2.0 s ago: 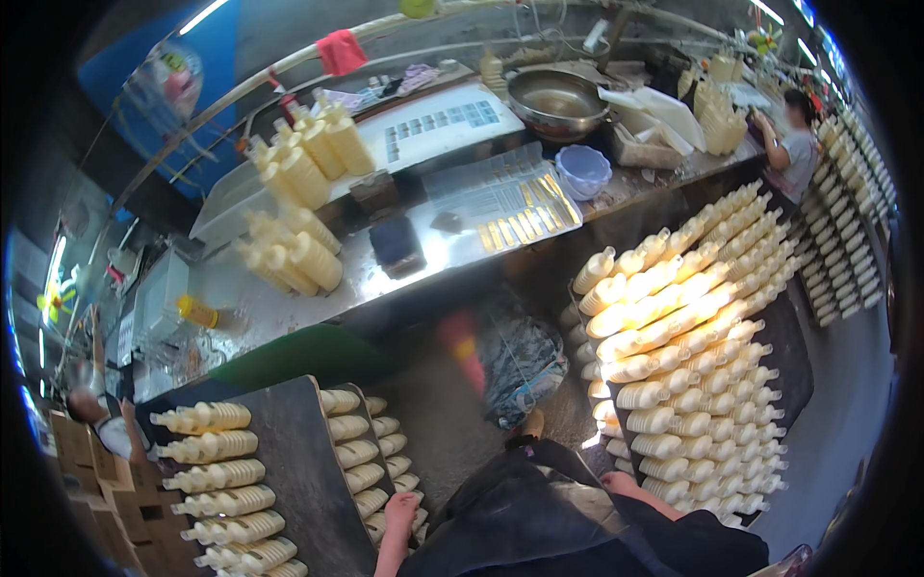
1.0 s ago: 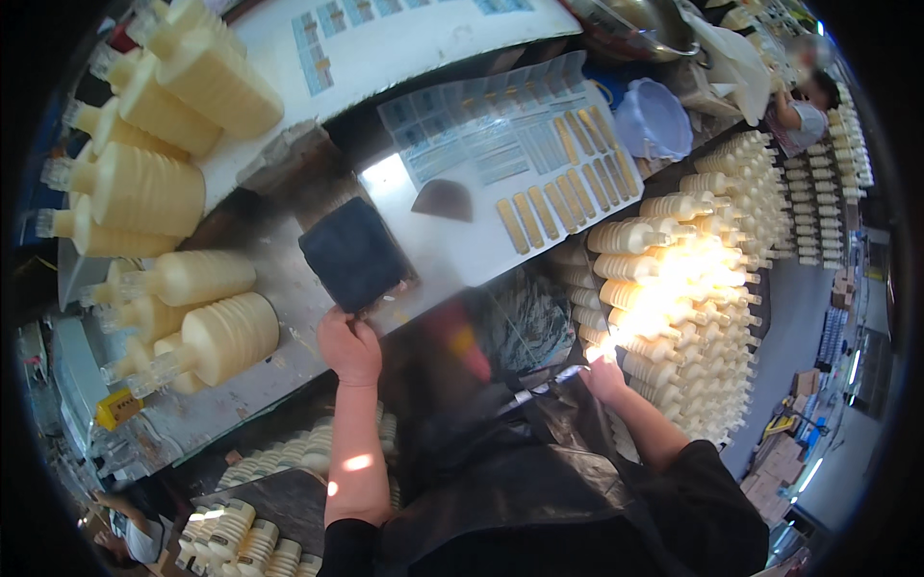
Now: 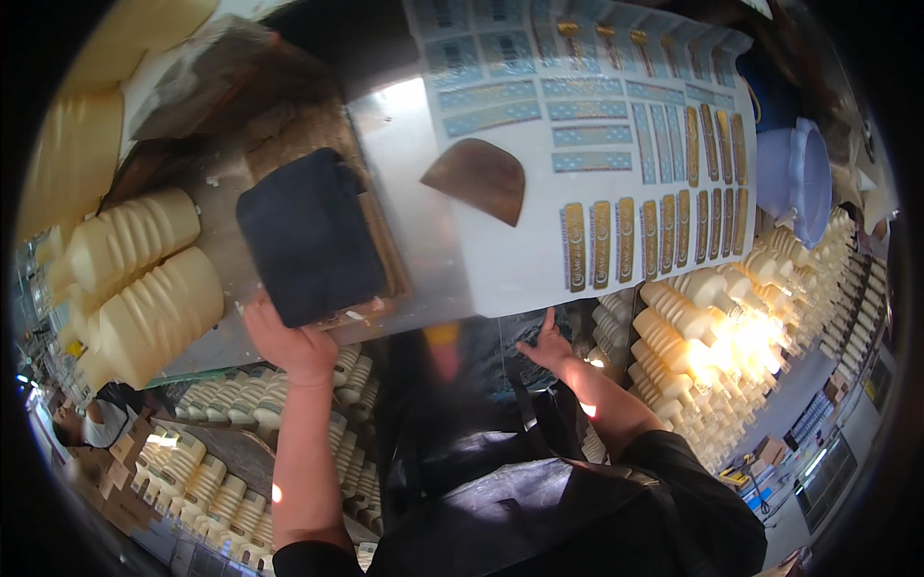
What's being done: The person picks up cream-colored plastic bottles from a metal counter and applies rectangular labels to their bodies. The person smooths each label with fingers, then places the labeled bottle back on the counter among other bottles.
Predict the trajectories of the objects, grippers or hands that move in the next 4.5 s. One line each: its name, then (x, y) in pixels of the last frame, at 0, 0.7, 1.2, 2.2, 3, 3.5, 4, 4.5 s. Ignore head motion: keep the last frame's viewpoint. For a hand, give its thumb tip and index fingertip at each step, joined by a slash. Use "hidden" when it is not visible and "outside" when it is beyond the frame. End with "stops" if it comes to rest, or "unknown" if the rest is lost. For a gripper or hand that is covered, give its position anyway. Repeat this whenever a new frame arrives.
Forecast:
left hand: (302, 301)/(277, 284) (358, 291)/(345, 262) (330, 304)/(322, 285) (335, 324)/(307, 311) (286, 329)/(249, 318) (312, 319)/(279, 300) (293, 300)/(275, 278) (277, 281)/(271, 266)
right hand: (516, 347)/(557, 304) (472, 421)/(475, 379) (532, 329)/(531, 308) (378, 295)/(379, 282) (545, 363)/(541, 364) (549, 311)/(547, 312) (543, 274)/(542, 273) (561, 275)/(568, 263)

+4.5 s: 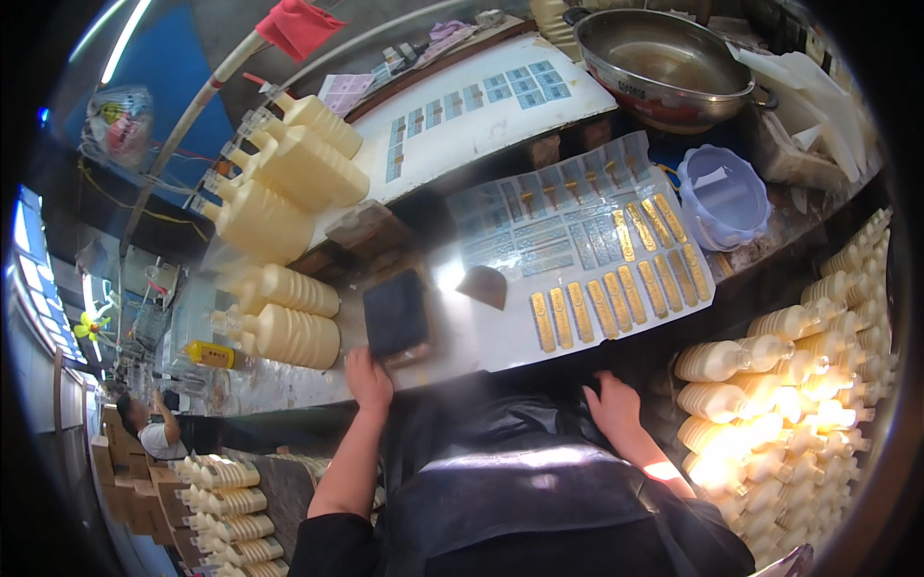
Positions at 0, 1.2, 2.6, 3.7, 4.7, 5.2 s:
cream ribbed bottle: (293, 338) (293, 338) (295, 331) (383, 277) stops
brown half-round scraper: (484, 286) (484, 286) (377, 359) hidden (587, 250) (507, 290)
left hand: (375, 360)/(374, 349) (390, 364)/(385, 347) (326, 335)/(289, 335) (398, 299)/(363, 267) (362, 300)/(352, 279) (367, 302)/(351, 281)
right hand: (589, 387)/(598, 380) (516, 298)/(514, 269) (350, 330)/(362, 323) (635, 60)/(633, 62) (551, 221)/(561, 228) (573, 373)/(565, 347)

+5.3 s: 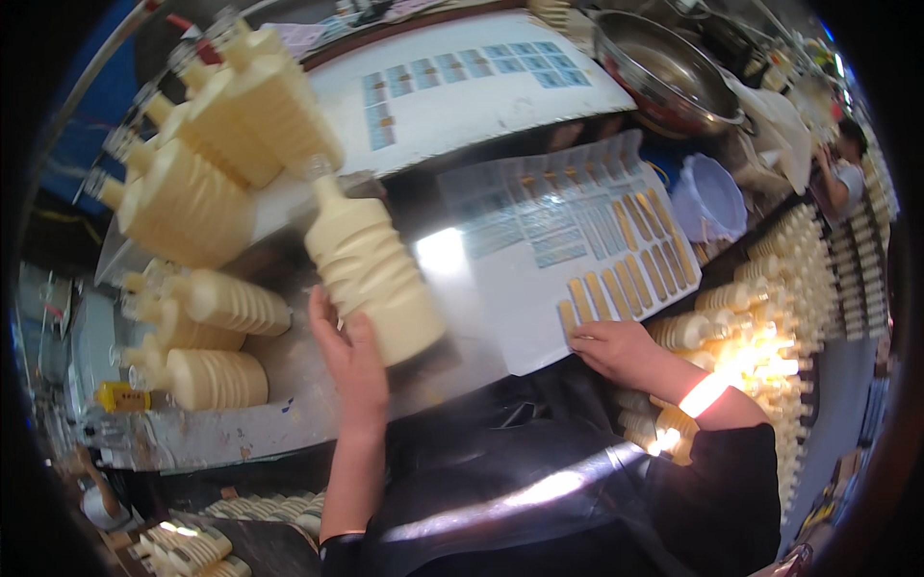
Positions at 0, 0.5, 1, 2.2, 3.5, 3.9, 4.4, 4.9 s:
cream ribbed bottle: (372, 278) (336, 270) (336, 270) (354, 274) (367, 276) (374, 282) (362, 288) (365, 272)
brown half-round scraper: (582, 305) (504, 374) (464, 325) (441, 269) (442, 275) (443, 274) (469, 241) (457, 239)
gold rectangular label: (569, 322) (409, 273) (337, 271) (347, 233) (352, 234) (347, 233) (378, 201) (346, 208)
left hand: (357, 314)/(319, 287) (425, 296)/(402, 273) (331, 274)/(324, 271) (316, 247)/(324, 231) (320, 247)/(327, 234) (370, 313)/(336, 280) (406, 363)/(368, 326) (435, 348)/(437, 326)
right hand: (582, 356)/(575, 339) (446, 299)/(413, 271) (384, 289)/(380, 275) (389, 220)/(397, 223) (388, 220)/(397, 225) (387, 219)/(396, 222) (410, 183)/(417, 187) (376, 202)/(390, 197)

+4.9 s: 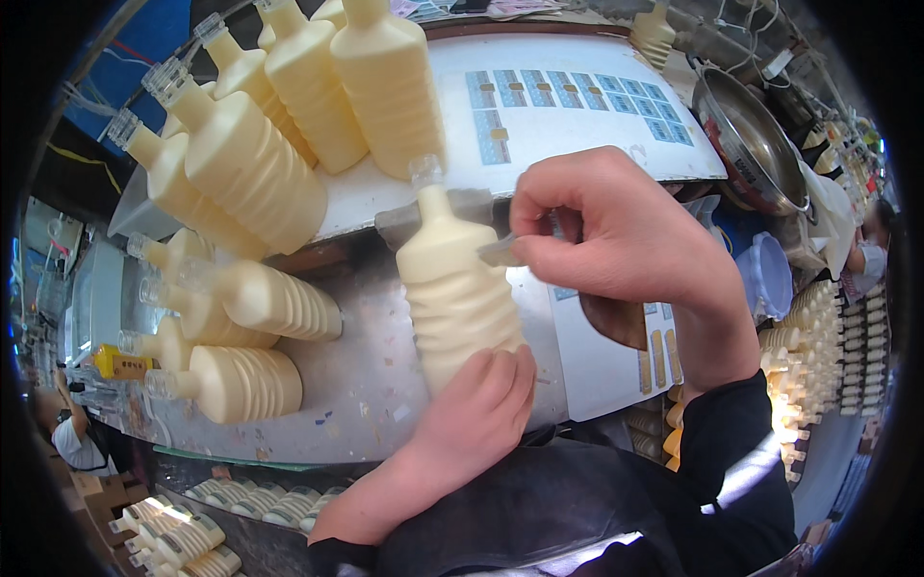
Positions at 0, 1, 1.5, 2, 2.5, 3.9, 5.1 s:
brown half-round scraper: (614, 314) (539, 325) (549, 326) (531, 331) (701, 222) (550, 311) (532, 325)
gold rectangular label: (500, 251) (446, 275) (455, 263) (453, 267) (629, 165) (458, 255) (448, 257)
left hand: (519, 394)/(527, 374) (398, 255)/(402, 242) (436, 266)/(413, 274) (429, 266)/(412, 278) (420, 294)/(377, 250) (412, 262)/(404, 241) (429, 255)/(417, 238)
right hand: (526, 248)/(541, 244) (487, 253)/(493, 260) (494, 252)/(494, 258) (487, 251)/(491, 258) (661, 148)/(660, 156) (499, 242)/(502, 251) (470, 253)/(477, 236)

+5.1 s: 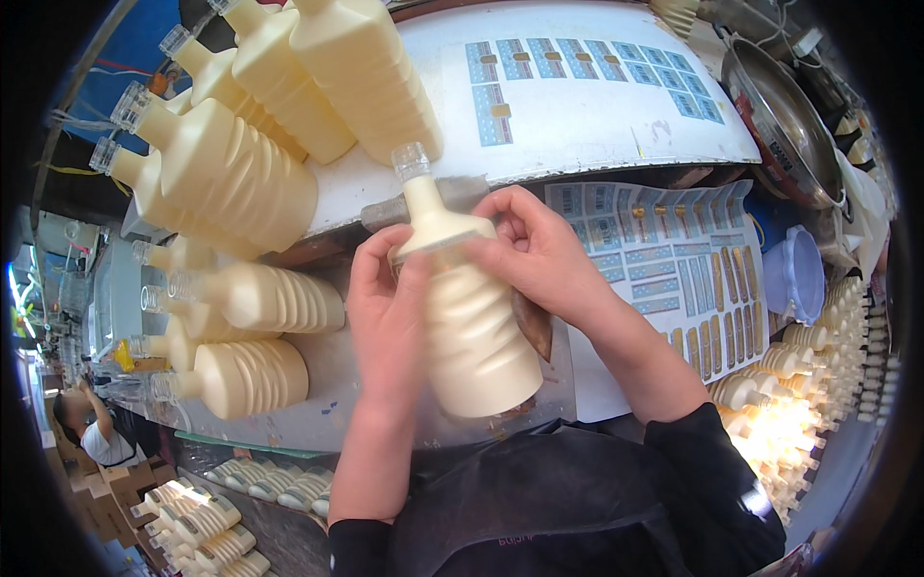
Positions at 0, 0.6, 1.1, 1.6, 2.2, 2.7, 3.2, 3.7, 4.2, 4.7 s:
right hand: (465, 247)/(477, 226) (474, 232)/(473, 221) (477, 233)/(468, 222) (472, 237)/(470, 220) (477, 238)/(473, 222) (469, 243)/(469, 221) (470, 238)/(467, 222) (474, 236)/(463, 222) (474, 232)/(466, 222) (476, 226)/(468, 216)

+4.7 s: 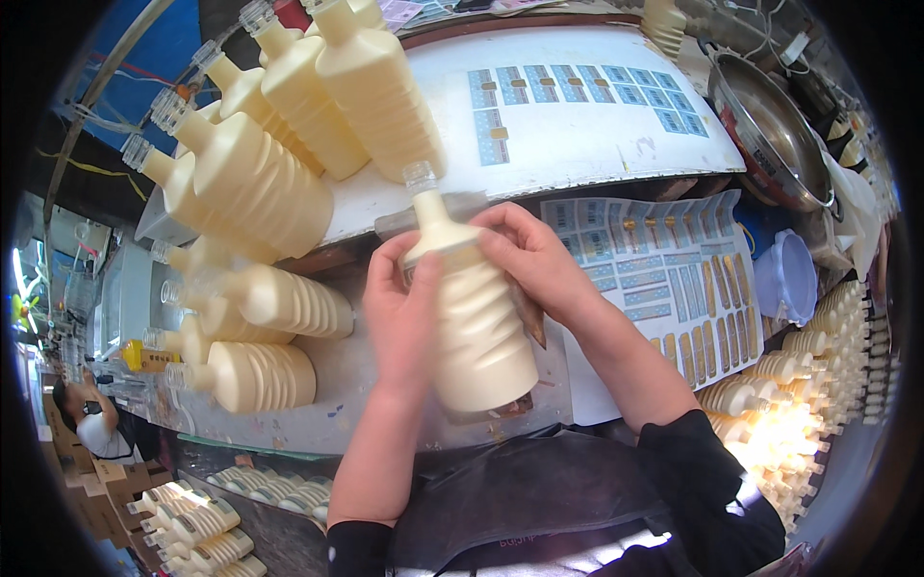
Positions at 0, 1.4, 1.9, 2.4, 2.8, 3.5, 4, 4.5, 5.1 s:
cream ribbed bottle: (474, 317) (472, 316) (467, 315) (466, 316) (466, 316) (470, 317) (479, 309) (477, 304) (487, 291)
brown half-round scraper: (533, 319) (550, 314) (529, 315) (519, 316) (519, 317) (526, 314) (535, 301) (526, 347) (541, 346)
gold rectangular label: (450, 254) (455, 257) (449, 262) (449, 263) (448, 262) (452, 260) (463, 250) (463, 249) (471, 242)
left hand: (431, 256)/(420, 238) (427, 252)/(415, 234) (380, 264)/(420, 238) (409, 261)/(420, 242) (405, 261)/(422, 242) (413, 257)/(429, 244) (452, 317)/(432, 276) (504, 337)/(443, 273) (517, 327)/(461, 268)
right hand: (477, 236)/(470, 229) (508, 239)/(505, 229) (477, 253)/(485, 228) (462, 259)/(489, 237) (462, 259)/(490, 237) (468, 257)/(492, 234) (478, 244)/(498, 222) (506, 288)/(456, 255) (525, 293)/(464, 244)

